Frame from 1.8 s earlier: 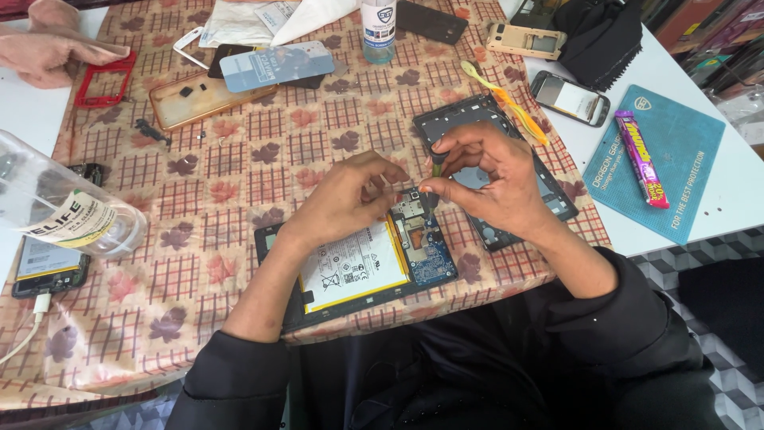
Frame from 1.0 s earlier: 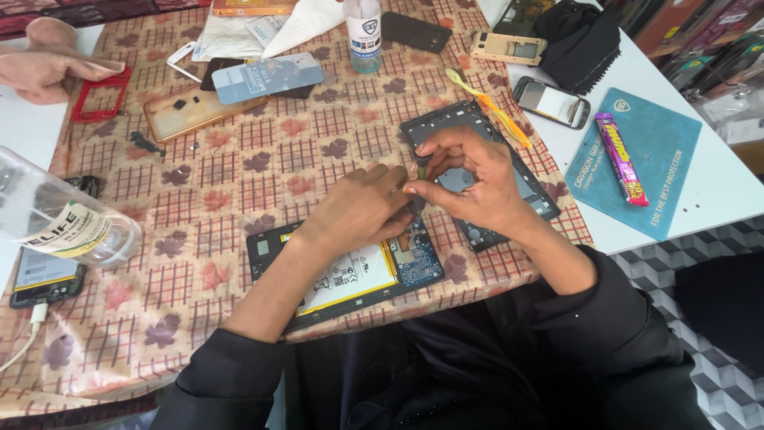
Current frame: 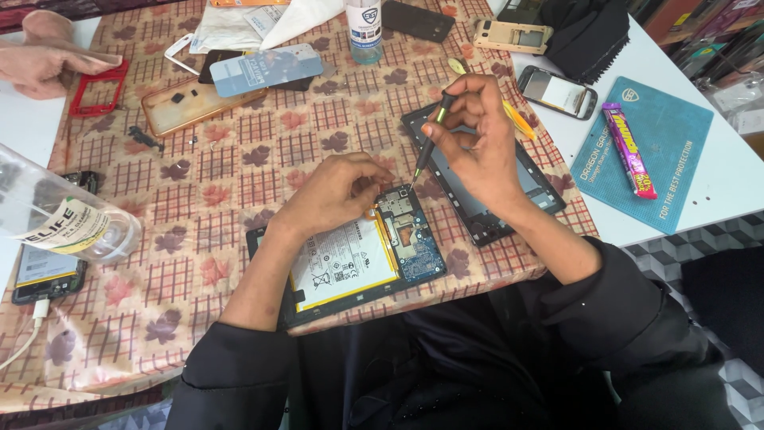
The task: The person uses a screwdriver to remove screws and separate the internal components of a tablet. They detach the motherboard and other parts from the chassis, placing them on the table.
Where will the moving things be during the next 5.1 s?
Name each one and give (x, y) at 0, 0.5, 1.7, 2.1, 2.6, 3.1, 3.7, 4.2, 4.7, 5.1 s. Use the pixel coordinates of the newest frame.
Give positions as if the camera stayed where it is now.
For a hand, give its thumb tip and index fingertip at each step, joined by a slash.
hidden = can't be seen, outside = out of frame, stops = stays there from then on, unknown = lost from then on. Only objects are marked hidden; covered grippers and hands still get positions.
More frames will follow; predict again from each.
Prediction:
black and green precision screwdriver: (431, 137) (406, 145) (403, 148) (401, 147) (398, 147) (399, 147) (392, 156) (398, 153) stops
right hand: (426, 126)/(451, 92) (404, 143)/(424, 109) (397, 147)/(412, 112) (394, 150)/(411, 115) (389, 162)/(404, 106) (390, 159)/(406, 106) (392, 169)/(390, 122) (398, 160)/(403, 120) stops

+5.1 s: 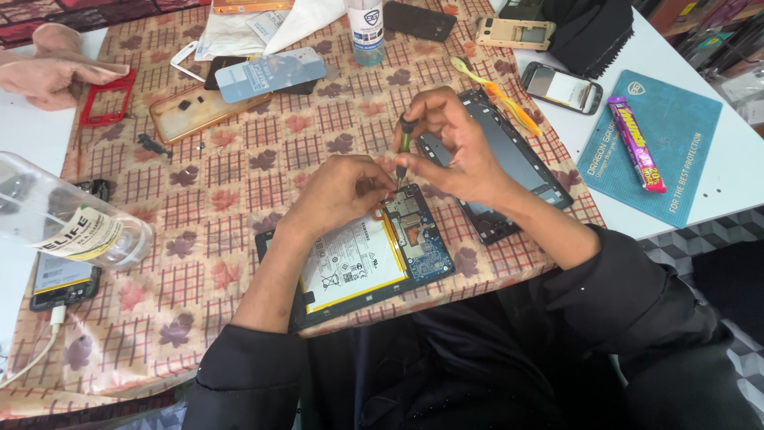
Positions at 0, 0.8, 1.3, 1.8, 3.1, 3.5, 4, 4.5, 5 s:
black and green precision screwdriver: (403, 153) (406, 147) (405, 145) (430, 113) (466, 114) (475, 127) (468, 132) (467, 135) (474, 129)
small metal shield bracket with arm: (406, 208) (406, 208) (406, 208) (406, 208) (406, 208) (406, 208) (403, 206) (404, 204) (387, 181)
left hand: (388, 197)/(393, 188) (385, 194)/(392, 189) (388, 194)/(393, 190) (389, 188)/(387, 178) (386, 152)/(397, 136) (395, 234)/(398, 186) (393, 240)/(392, 186) (400, 238)/(397, 186) (378, 181)/(390, 170)
right hand: (403, 159)/(410, 119) (411, 159)/(418, 115) (409, 153)/(420, 109) (428, 123)/(458, 63) (469, 87)/(479, 62) (472, 104)/(486, 81) (467, 106)/(475, 83) (463, 108)/(470, 86) (472, 101)/(481, 78)

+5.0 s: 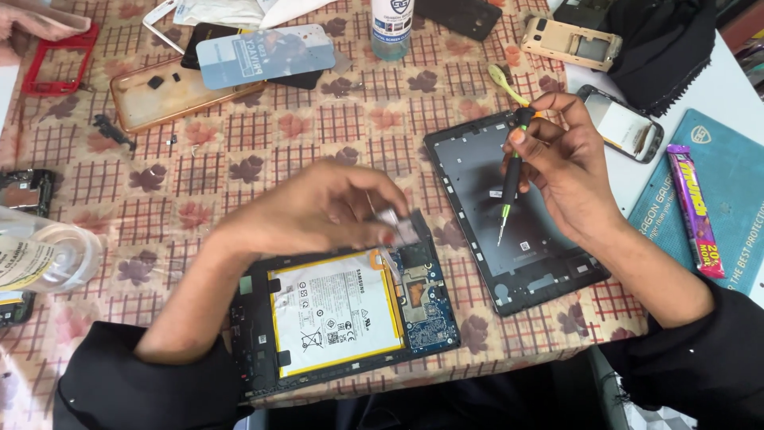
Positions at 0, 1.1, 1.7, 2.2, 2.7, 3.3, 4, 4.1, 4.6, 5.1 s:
black and green precision screwdriver: (513, 171) (513, 179) (509, 179) (544, 322) (511, 347) (509, 344) (496, 348) (497, 339) (501, 341) (513, 355)
small metal shield bracket with arm: (398, 233) (344, 190) stops
left hand: (386, 238)/(403, 221) (380, 272)/(388, 252) (400, 322)/(439, 259) (401, 330)/(436, 273) (405, 339)/(440, 274) (403, 336)/(440, 274) (426, 343)/(451, 326) (426, 343)/(451, 326) (431, 341)/(447, 325) (440, 326)/(452, 323)
right hand: (517, 137)/(533, 108) (513, 140)/(528, 111) (507, 140)/(522, 114) (573, 299)/(636, 285) (506, 351)/(562, 347) (503, 349)/(561, 335) (509, 362)/(538, 344) (481, 374)/(550, 337) (485, 381)/(562, 336) (496, 365)/(577, 354)

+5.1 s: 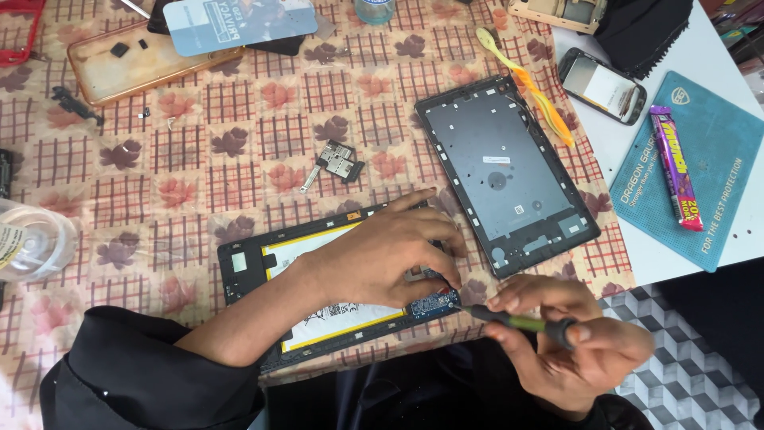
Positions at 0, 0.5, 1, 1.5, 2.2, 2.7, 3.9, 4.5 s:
black and green precision screwdriver: (513, 320) (537, 298) (561, 289) (573, 291) (484, 246) (480, 240) (486, 237) (506, 237)
left hand: (437, 297)/(449, 293) (439, 308)/(453, 307) (450, 313)/(451, 304) (492, 215)/(514, 195) (418, 223)/(428, 208) (419, 222)/(426, 210) (420, 253)/(424, 242) (427, 256)/(424, 241)
right hand: (495, 330)/(577, 314) (540, 307)/(612, 297) (561, 302)/(642, 286) (569, 302)/(651, 283) (469, 254)/(538, 238) (465, 250)/(531, 231) (485, 247)/(539, 225) (506, 244)/(576, 225)

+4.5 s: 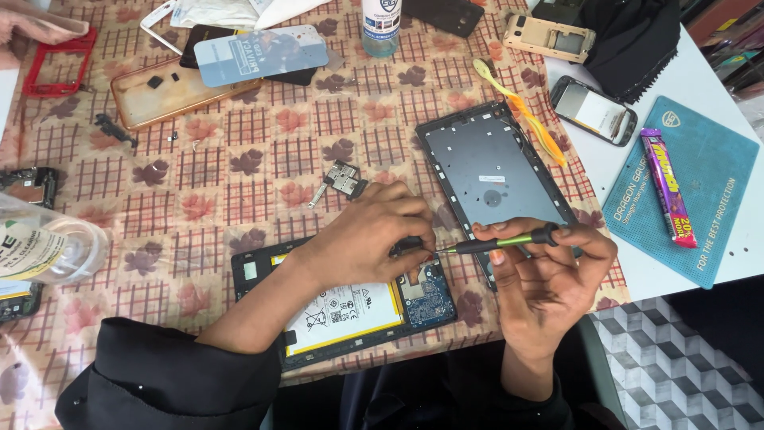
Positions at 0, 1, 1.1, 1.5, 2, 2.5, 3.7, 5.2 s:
black and green precision screwdriver: (495, 244) (493, 248) (494, 248) (497, 248) (505, 250) (525, 252) (475, 262) (469, 265)
right hand: (495, 251)/(557, 231) (488, 254)/(551, 236) (490, 254)/(553, 236) (494, 256)/(557, 244) (501, 256)/(569, 251) (523, 257)/(601, 261) (462, 270)/(516, 248) (457, 286)/(515, 255)

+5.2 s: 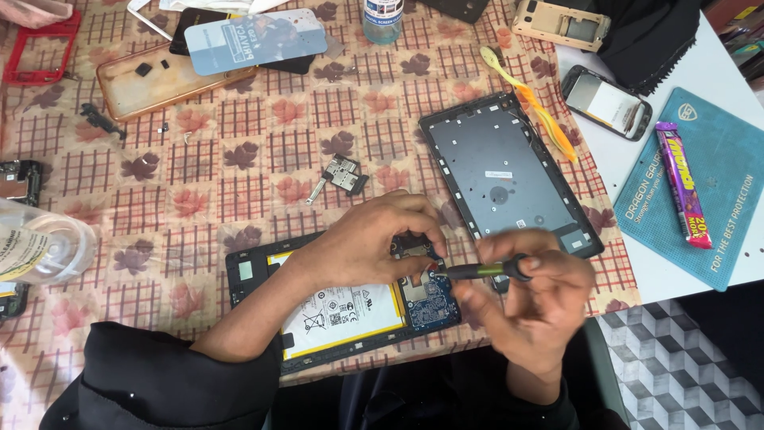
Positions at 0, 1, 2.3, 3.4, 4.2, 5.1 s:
black and green precision screwdriver: (480, 271) (537, 267) (458, 301) (457, 310) (461, 310) (473, 304)
left hand: (430, 277)/(434, 256) (432, 282)/(430, 268) (413, 208)/(420, 194) (416, 288)/(429, 265) stops
right hand: (466, 292)/(530, 263) (524, 275)/(611, 267) (442, 317)/(493, 285) (448, 335)/(495, 304) (448, 328)/(495, 295) (464, 315)/(522, 291)

